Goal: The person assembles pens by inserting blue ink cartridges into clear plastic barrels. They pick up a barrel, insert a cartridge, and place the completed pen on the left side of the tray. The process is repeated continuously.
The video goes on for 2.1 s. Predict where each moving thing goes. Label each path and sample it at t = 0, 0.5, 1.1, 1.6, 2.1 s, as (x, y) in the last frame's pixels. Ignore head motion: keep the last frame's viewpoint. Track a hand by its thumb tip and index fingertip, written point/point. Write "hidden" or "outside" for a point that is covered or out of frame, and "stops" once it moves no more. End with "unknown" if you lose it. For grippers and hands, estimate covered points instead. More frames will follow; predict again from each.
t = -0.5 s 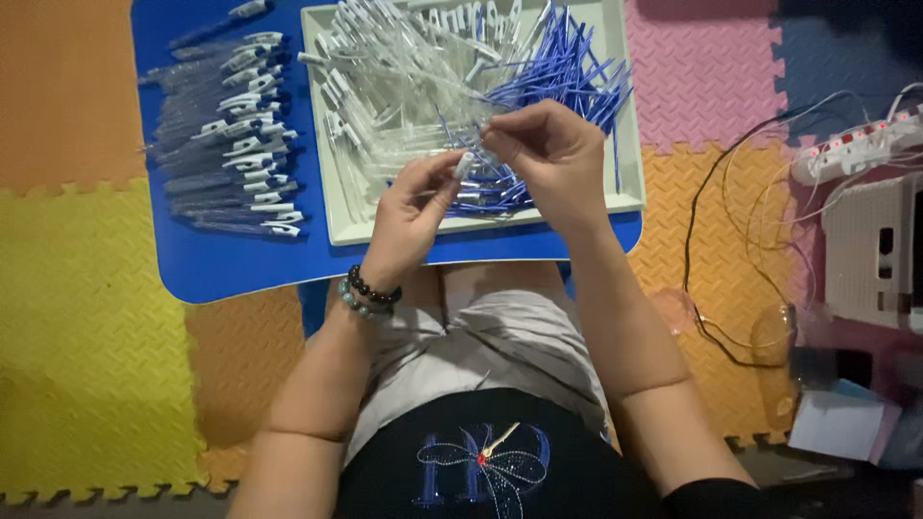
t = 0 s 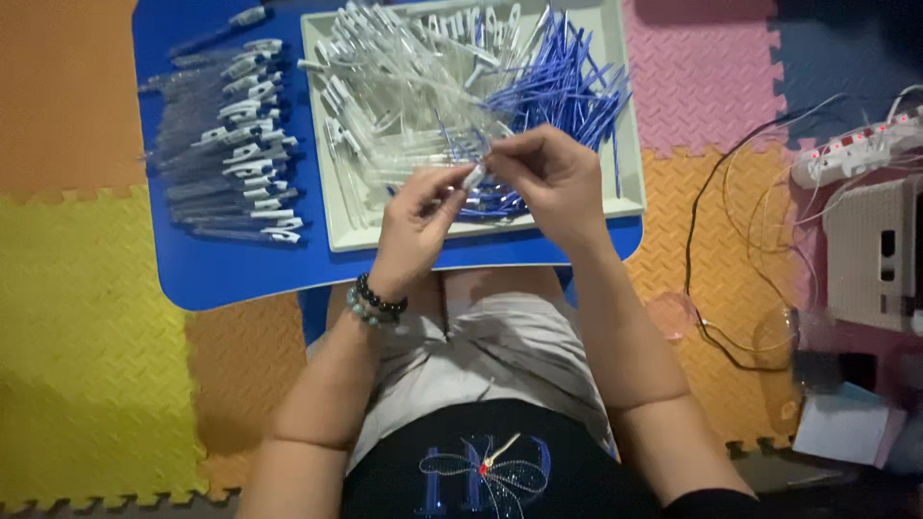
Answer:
clear pen barrel with white clip: (475, 174) (465, 165) (404, 141) (421, 145) (438, 146)
left hand: (466, 190)/(473, 163) (452, 186)/(455, 154) (416, 177)/(408, 146) (429, 186)/(425, 158) (441, 186)/(438, 159)
right hand: (489, 159)/(496, 148) (547, 156)/(547, 139) (593, 111)/(591, 96) (584, 135)/(569, 111) (573, 156)/(568, 134)

